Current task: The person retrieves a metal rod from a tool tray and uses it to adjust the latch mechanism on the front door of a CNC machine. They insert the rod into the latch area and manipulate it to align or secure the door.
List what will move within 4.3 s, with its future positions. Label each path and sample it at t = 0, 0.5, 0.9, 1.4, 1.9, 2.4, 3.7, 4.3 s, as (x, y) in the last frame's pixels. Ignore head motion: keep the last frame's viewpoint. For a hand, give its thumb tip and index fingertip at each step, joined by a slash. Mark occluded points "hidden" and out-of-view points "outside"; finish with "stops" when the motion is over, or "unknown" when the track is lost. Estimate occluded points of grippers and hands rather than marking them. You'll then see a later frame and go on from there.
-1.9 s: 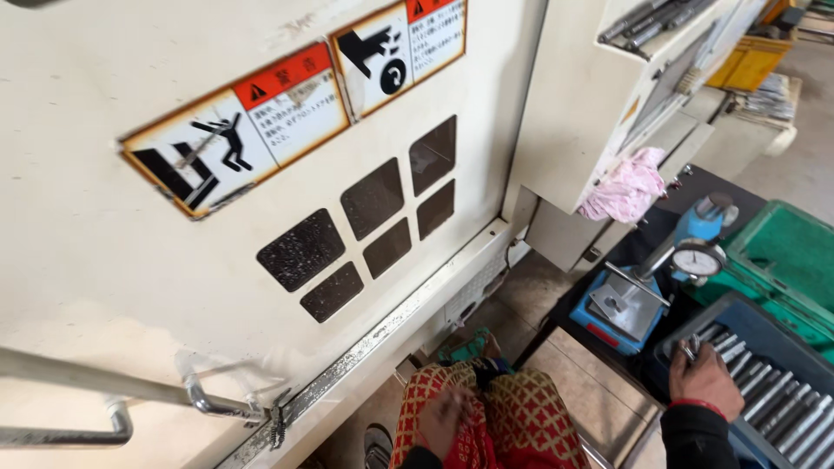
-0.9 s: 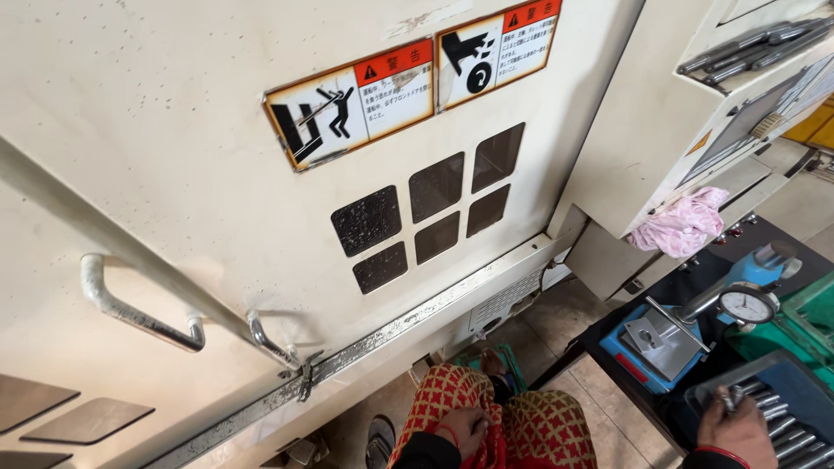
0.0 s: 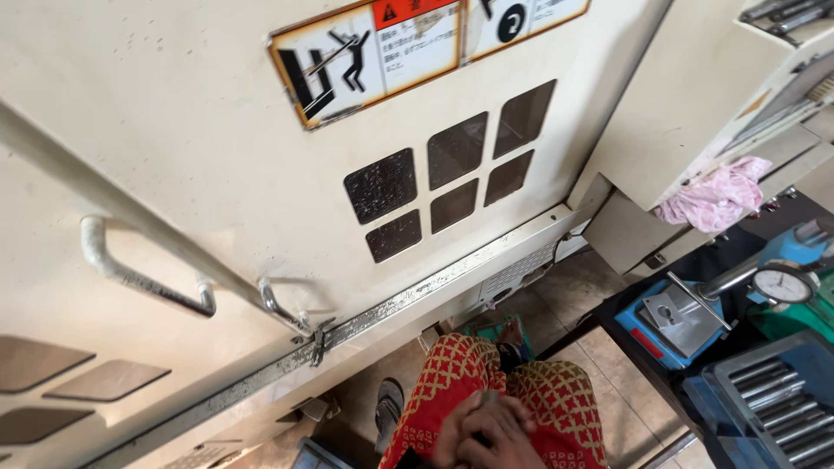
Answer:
short steel rod: (566, 405) (463, 421) (458, 398) (435, 400) (439, 399) (434, 417) (207, 353) (179, 362)
short steel rod: (577, 404) (475, 421) (472, 397) (443, 389) (447, 388) (448, 409) (407, 341) (273, 328)
left hand: (477, 396)/(508, 406) (447, 383)/(464, 382) (447, 378)/(459, 371) (404, 376)/(427, 366) (413, 374)/(445, 367) (431, 396)/(447, 381) (167, 352)/(181, 266) (181, 346)/(199, 267)
right hand: (461, 448)/(462, 435) (476, 440)/(481, 400) (489, 430)/(487, 394) (446, 420)/(446, 375) (443, 418)/(444, 374) (472, 445)/(467, 424) (384, 346)/(372, 328) (245, 334)/(246, 325)

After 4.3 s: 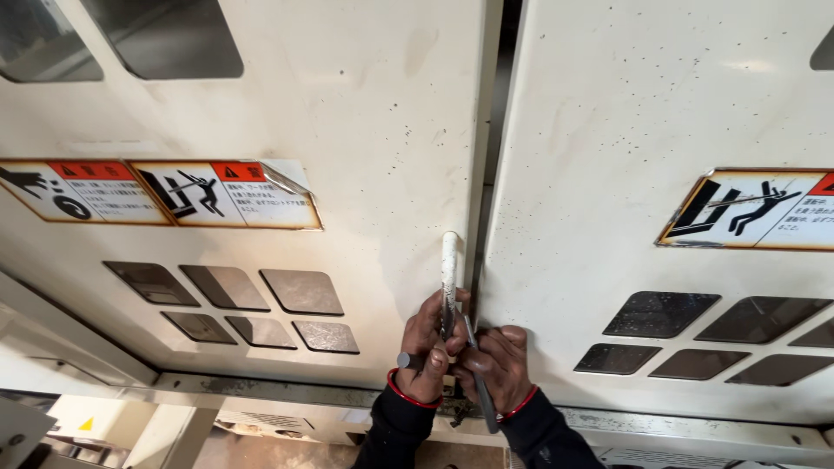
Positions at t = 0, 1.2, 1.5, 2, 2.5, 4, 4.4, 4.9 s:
left hand: (438, 353)/(459, 288) (450, 336)/(442, 289) (450, 334)/(440, 289) (449, 333)/(440, 290) (448, 331)/(438, 288) (446, 338)/(439, 296) stops

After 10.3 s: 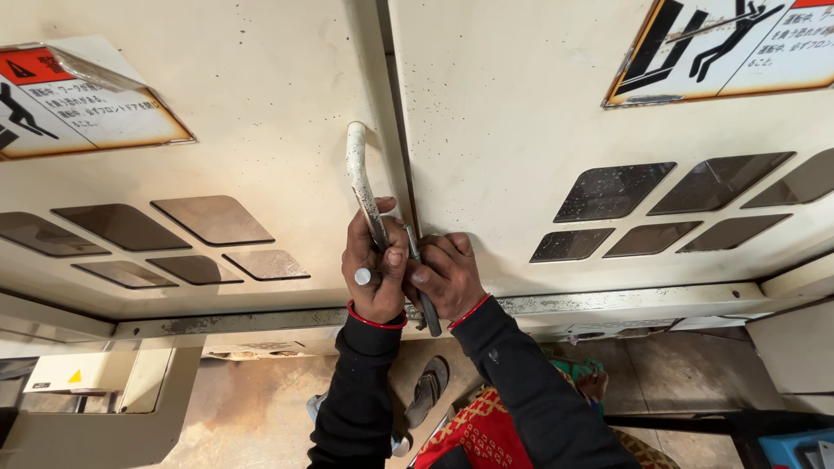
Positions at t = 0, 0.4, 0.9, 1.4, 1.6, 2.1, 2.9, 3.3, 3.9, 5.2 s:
short steel rod: (369, 279) (368, 278) (369, 279) (368, 278) (368, 278) (367, 278) (369, 279) (367, 280) (369, 278) (375, 246)
left hand: (399, 243)/(384, 201) (398, 244)/(383, 202) (398, 245)/(382, 203) (398, 244)/(382, 202) (398, 245)/(382, 202) (397, 244)/(381, 202) (399, 244)/(383, 202) (398, 245)/(381, 203) (399, 244)/(381, 202) (404, 231)/(410, 201)
right hand: (398, 271)/(399, 265) (400, 267)/(398, 263) (399, 266)/(396, 263) (400, 268)/(397, 263) (400, 268)/(397, 264) (401, 265)/(397, 264) (399, 266)/(395, 263) (400, 268)/(395, 264) (400, 268)/(397, 264) (412, 261)/(419, 260)

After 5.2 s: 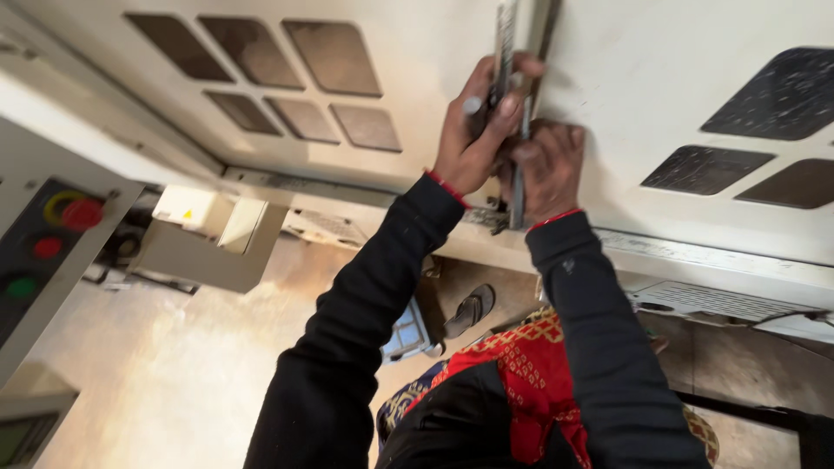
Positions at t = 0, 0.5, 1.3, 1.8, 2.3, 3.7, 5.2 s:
short steel rod: (478, 115) (474, 120) (494, 150) (491, 137) (476, 160) stops
short steel rod: (520, 169) (517, 168) (529, 192) (526, 190) (515, 195) (510, 189) (506, 191)
left hand: (517, 100)/(530, 71) (511, 92)/(521, 71) (519, 127)/(526, 85) (515, 126)/(518, 72) (513, 126)/(517, 81) (509, 124)/(509, 82) (504, 128)/(495, 78)
right hand: (502, 155)/(512, 152) (501, 148)/(510, 149) (510, 163)/(524, 158) (509, 157)/(526, 147) (495, 165)/(506, 162) (487, 166)/(498, 160) (489, 165)/(495, 157)

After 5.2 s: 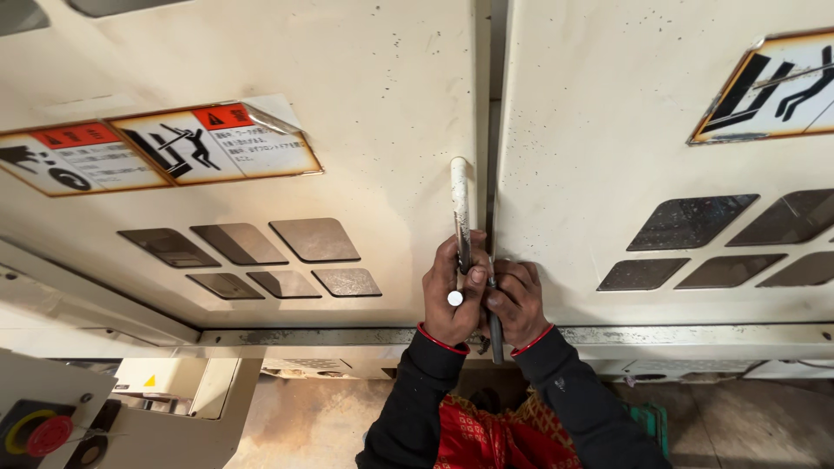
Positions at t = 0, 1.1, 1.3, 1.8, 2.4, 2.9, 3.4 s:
left hand: (479, 265)/(463, 230) (481, 260)/(486, 246) (483, 260)/(486, 247) (487, 261)/(487, 238) stops

